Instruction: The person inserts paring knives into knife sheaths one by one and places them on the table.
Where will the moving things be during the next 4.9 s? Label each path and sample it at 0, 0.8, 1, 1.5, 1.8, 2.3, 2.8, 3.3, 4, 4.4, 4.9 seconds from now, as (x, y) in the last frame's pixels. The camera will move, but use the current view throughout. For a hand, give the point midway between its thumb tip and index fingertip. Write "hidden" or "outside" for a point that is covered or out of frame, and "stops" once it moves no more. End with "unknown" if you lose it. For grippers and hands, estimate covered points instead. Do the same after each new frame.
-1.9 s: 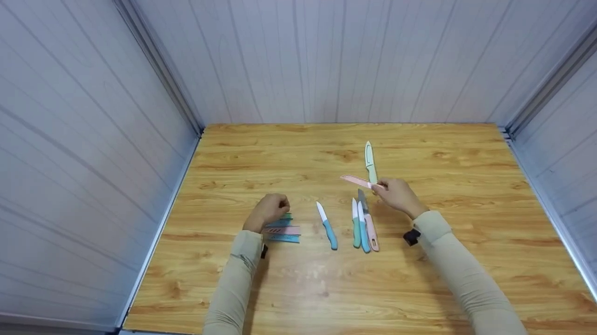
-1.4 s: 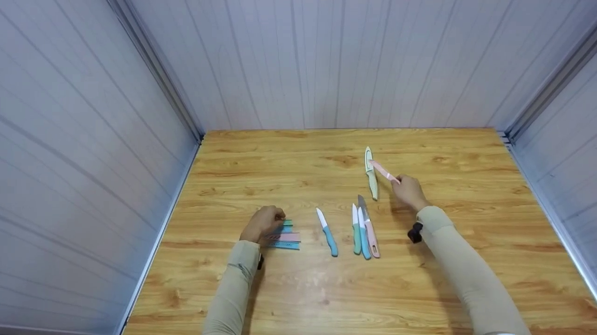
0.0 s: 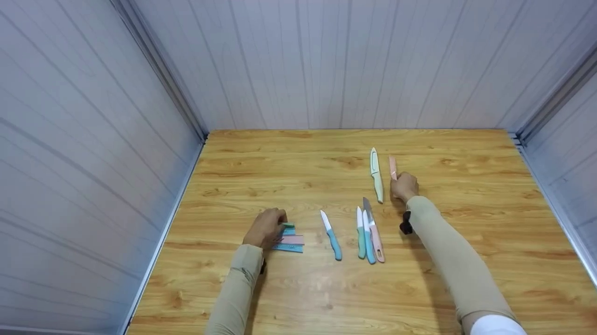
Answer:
green-handled paring knife: (360, 232) (360, 232) (360, 232) (360, 232) (360, 232) (360, 234) (356, 236) (352, 236) (351, 215) (351, 212) (354, 204)
green knife sheath: (287, 224) (285, 213) (285, 212) (291, 211) (292, 213) (294, 213) (295, 213) (296, 213) (302, 213) (307, 211) (310, 208)
left hand: (282, 223) (282, 212) (283, 210) (290, 208) (292, 211) (293, 210) (293, 211) (296, 211) (302, 211) (305, 209) (308, 207)
right hand: (391, 180) (388, 179) (389, 178) (365, 204) (359, 221) (357, 229) (355, 234) (350, 234) (346, 214) (345, 212) (348, 204)

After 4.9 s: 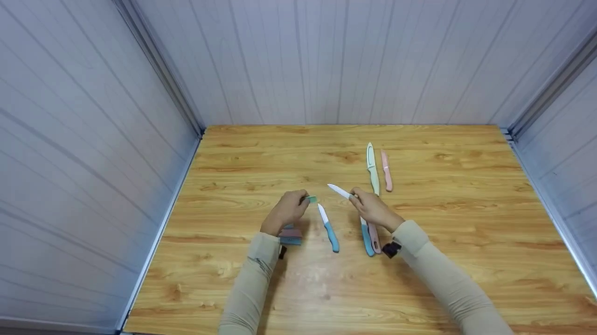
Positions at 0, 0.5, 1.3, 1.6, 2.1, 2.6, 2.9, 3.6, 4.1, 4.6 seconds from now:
green-handled paring knife: (352, 197) (351, 202) (353, 207) (355, 210) (354, 210) (353, 210) (352, 210) stops
green knife sheath: (309, 200) (314, 200) (319, 208) (322, 209) (324, 210) (325, 211) (326, 211) (329, 212) stops
left hand: (306, 200) (312, 201) (316, 207) (320, 209) (322, 209) (323, 209) (323, 209) stops
right hand: (346, 197) (346, 200) (348, 206) (349, 208) (348, 208) (347, 208) (346, 208) stops

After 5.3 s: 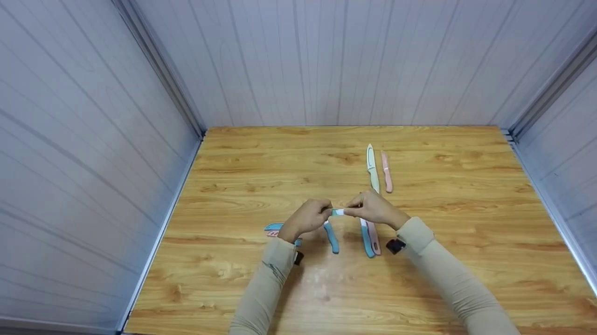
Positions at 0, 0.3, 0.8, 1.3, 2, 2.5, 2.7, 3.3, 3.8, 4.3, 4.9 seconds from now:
green-handled paring knife: (346, 211) (349, 211) (348, 211) (346, 211) (351, 205) (357, 201) (362, 199) (379, 191) (399, 180) (413, 175) (408, 175)
green knife sheath: (332, 212) (334, 212) (334, 212) (335, 212) (334, 206) (338, 200) (343, 198) (361, 188) (383, 173) (402, 165) (404, 164)
short blue knife sheath: (275, 226) (275, 226) (275, 226) (275, 226) (275, 226) (275, 226) (275, 226) (275, 226) (275, 226) (275, 226) (293, 222)
left hand: (330, 211) (330, 211) (331, 211) (332, 211) (318, 206) (302, 204) (296, 207) (285, 217) (284, 221) stops
right hand: (340, 211) (345, 209) (342, 210) (341, 210) (345, 202) (353, 197) (357, 195) (377, 189) (395, 179) (410, 174) (405, 175)

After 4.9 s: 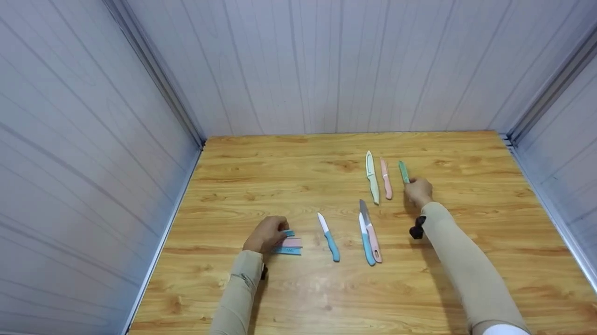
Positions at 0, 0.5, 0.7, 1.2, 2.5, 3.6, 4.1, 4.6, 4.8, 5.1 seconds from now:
small blue-handled paring knife: (328, 236) (328, 236) (328, 236) (328, 236) (328, 236) (328, 236) (325, 237) (336, 217) (341, 213) (345, 211)
short blue knife sheath: (287, 234) (285, 226) (285, 223) (285, 223) (285, 213) (283, 211) (284, 212) (287, 210) (287, 211) (295, 211)
left hand: (284, 231) (286, 227) (286, 226) (285, 224) (287, 213) (286, 211) (287, 211) (290, 210) (292, 211) (298, 211)
right hand: (405, 181) (399, 183) (398, 181) (396, 180) (350, 208) (330, 241) (328, 240) (336, 221) (340, 215) (346, 211)

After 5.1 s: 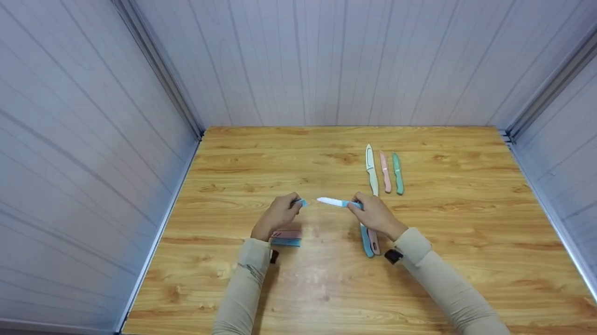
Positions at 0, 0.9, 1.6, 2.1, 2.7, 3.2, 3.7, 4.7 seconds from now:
short blue knife sheath: (298, 203) (309, 207) (313, 212) (315, 213) (317, 213) (319, 215) (321, 214) (324, 214)
left hand: (298, 203) (311, 208) (316, 213) (318, 213) (320, 214) (322, 214) stops

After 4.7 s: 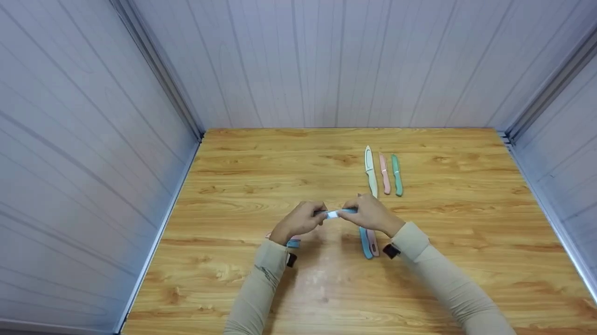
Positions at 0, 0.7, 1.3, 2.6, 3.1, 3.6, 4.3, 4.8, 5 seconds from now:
small blue-handled paring knife: (341, 213) (340, 213) (340, 211) (376, 190) (398, 181) (421, 178) (415, 179) stops
short blue knife sheath: (323, 215) (325, 215) (327, 212) (359, 186) (382, 172) (410, 165) stops
left hand: (325, 215) (327, 215) (329, 213) (293, 219) (287, 226) (287, 228) stops
right hand: (337, 214) (338, 216) (336, 211) (377, 193) (397, 183) (418, 180) (411, 181) stops

